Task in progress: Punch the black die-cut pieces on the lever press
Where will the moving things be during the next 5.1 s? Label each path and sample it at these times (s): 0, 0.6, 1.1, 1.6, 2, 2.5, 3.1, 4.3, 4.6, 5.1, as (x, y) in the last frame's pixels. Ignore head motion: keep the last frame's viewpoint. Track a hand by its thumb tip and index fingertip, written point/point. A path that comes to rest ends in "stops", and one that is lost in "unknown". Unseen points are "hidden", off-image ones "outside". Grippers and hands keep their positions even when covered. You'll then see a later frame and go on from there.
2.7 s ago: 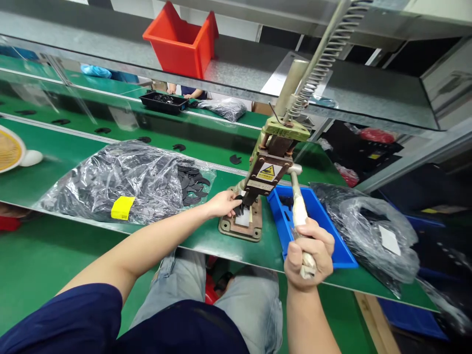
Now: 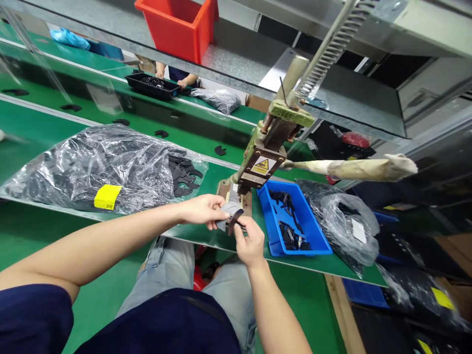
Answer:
tape-wrapped press lever: (354, 169) (354, 169) (354, 169) (354, 169) (354, 169) (354, 169) (354, 169) (348, 169) (329, 190) (289, 199)
black die-cut piece assembly: (231, 217) (231, 226) (280, 197) hidden hidden hidden hidden hidden hidden hidden
small black clip: hidden hidden hidden hidden hidden (295, 227) (240, 220) (230, 195) (235, 196) hidden
left hand: (233, 217)/(224, 213) (238, 221)/(231, 220) (212, 224)/(206, 229) (211, 231)/(206, 235) (212, 234)/(206, 236) (211, 232)/(207, 233) (244, 229)/(243, 218) (225, 196)/(228, 196) (230, 198)/(234, 201) (212, 180)/(215, 177)
right hand: (236, 227)/(233, 222) (239, 234)/(236, 228) (287, 197)/(283, 195) unknown

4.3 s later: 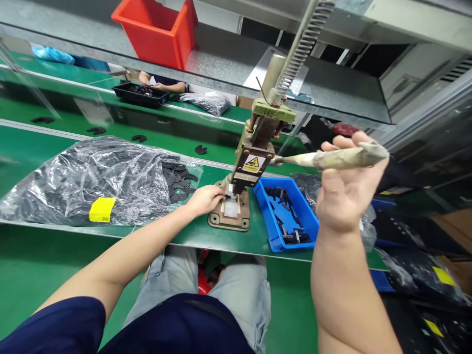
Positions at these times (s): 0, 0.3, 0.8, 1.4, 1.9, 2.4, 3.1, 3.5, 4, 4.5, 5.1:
tape-wrapped press lever: (330, 159) (314, 181) (281, 194) (283, 195) (284, 196) (284, 196) (283, 194) (282, 194) (281, 193) (282, 194) (330, 150)
black die-cut piece: hidden hidden hidden (200, 172) (226, 200) (228, 200) (231, 197) stops
black die-cut piece: hidden hidden hidden hidden hidden hidden hidden (192, 186) (222, 194) stops
left hand: (221, 197)/(225, 197) (226, 198)/(231, 200) (207, 182)/(210, 179) (200, 176)/(197, 177) (232, 196)/(224, 196) (234, 199)/(230, 197) (193, 182)/(195, 179) (192, 184)/(194, 183) (227, 195)/(221, 194) stops
right hand: (321, 173)/(347, 147) (310, 182)/(310, 190) (276, 222)/(276, 230) (276, 222)/(276, 228) (276, 223)/(276, 231) (277, 222)/(277, 229) (276, 221)/(276, 228) (276, 220)/(276, 227) (276, 221)/(276, 227) (276, 220)/(276, 227) (318, 178)/(342, 152)

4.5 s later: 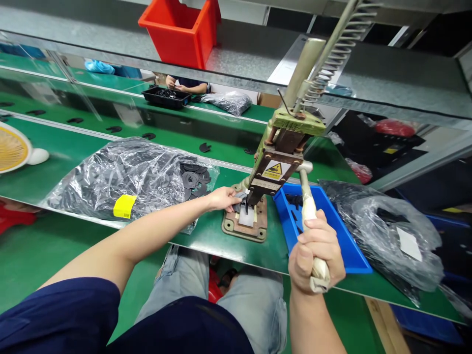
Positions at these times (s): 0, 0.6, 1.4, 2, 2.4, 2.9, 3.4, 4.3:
tape-wrapped press lever: (310, 210) (391, 160) (399, 176) stops
black die-cut piece: (246, 205) (245, 202) (247, 232) (247, 236) (256, 239) (267, 234) hidden hidden
black die-cut piece: (237, 203) (236, 204) (239, 227) (241, 245) (248, 250) (263, 237) hidden hidden
left hand: (246, 201)/(234, 200) (243, 200)/(233, 202) (248, 227)/(233, 227) (250, 236)/(230, 236) (259, 243)/(249, 236) (227, 233)/(219, 239) (225, 243)/(217, 248) (226, 243)/(217, 248)
right hand: (301, 243)/(301, 251) (369, 199)/(412, 164) (247, 235)/(245, 230) (249, 251)/(243, 245) (258, 254)/(256, 248) (277, 232)/(274, 232) (330, 178)/(338, 172) (312, 234)/(312, 232)

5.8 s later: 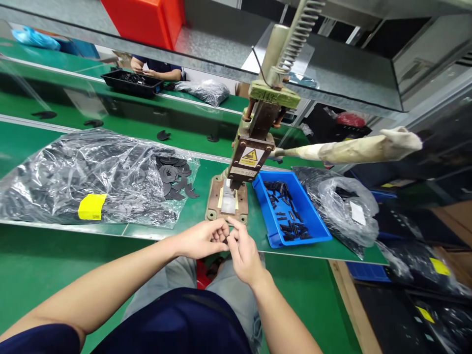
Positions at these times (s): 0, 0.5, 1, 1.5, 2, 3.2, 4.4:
tape-wrapped press lever: (348, 151) (346, 151) (316, 181) (309, 185) (329, 170) (325, 181) (282, 192)
small black clip: (227, 235) (225, 191) (229, 192) (230, 191) hidden (230, 191) hidden
left hand: (228, 247)/(229, 239) (224, 193)/(222, 192) (226, 195)/(230, 197) (228, 195)/(227, 192) (211, 189)/(213, 188) (225, 194)/(227, 196) (187, 195)/(194, 193)
right hand: (230, 237)/(229, 219) (367, 172)/(376, 143) (315, 192)/(314, 197) (305, 203)/(305, 209) (330, 165)/(332, 176) (321, 180)/(324, 189) (274, 226)/(275, 233)

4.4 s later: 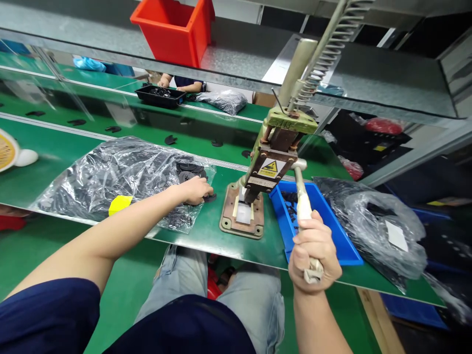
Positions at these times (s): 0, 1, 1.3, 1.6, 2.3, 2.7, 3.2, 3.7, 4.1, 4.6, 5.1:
black die-cut piece: (209, 197) (215, 193) (229, 199) (237, 204) (240, 207) (243, 204) stops
black die-cut piece: hidden hidden hidden hidden hidden hidden (203, 188) (219, 197) (223, 188) (235, 199) (235, 202)
left hand: (202, 202)/(209, 200) (218, 199)/(214, 198) (235, 197)/(225, 199) (245, 201)/(236, 197) (248, 205)/(245, 200) (205, 183)/(205, 181) (203, 198)/(200, 190) (214, 199)/(219, 195) (228, 193)/(222, 196) (240, 200)/(234, 201) (241, 202)/(234, 201)

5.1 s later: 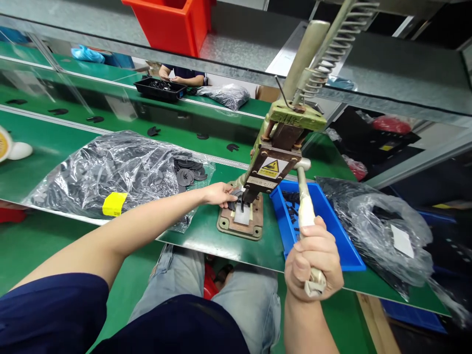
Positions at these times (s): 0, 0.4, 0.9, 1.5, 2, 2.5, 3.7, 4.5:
tape-wrapped press lever: (306, 212) (330, 216) (406, 175) stops
black die-cut piece: (243, 204) (243, 201) (236, 217) (234, 232) (237, 234) (256, 249) hidden hidden
black die-cut piece: (234, 201) (234, 201) (225, 213) (226, 227) (230, 243) (250, 252) hidden hidden
small black clip: hidden hidden hidden hidden hidden hidden (294, 220) (273, 244)
left hand: (240, 201)/(233, 200) (241, 202)/(234, 202) (232, 216)/(222, 214) (234, 229)/(224, 226) (240, 235)/(223, 232) (232, 234)/(226, 238) (225, 245)/(217, 248) (241, 252)/(245, 240)
right hand: (299, 253)/(298, 260) (335, 250)/(339, 236) (247, 227)/(250, 214) (237, 237)/(234, 232) (240, 250)/(234, 241) (264, 244)/(260, 244) (286, 227)/(289, 219) (279, 251)/(277, 243)

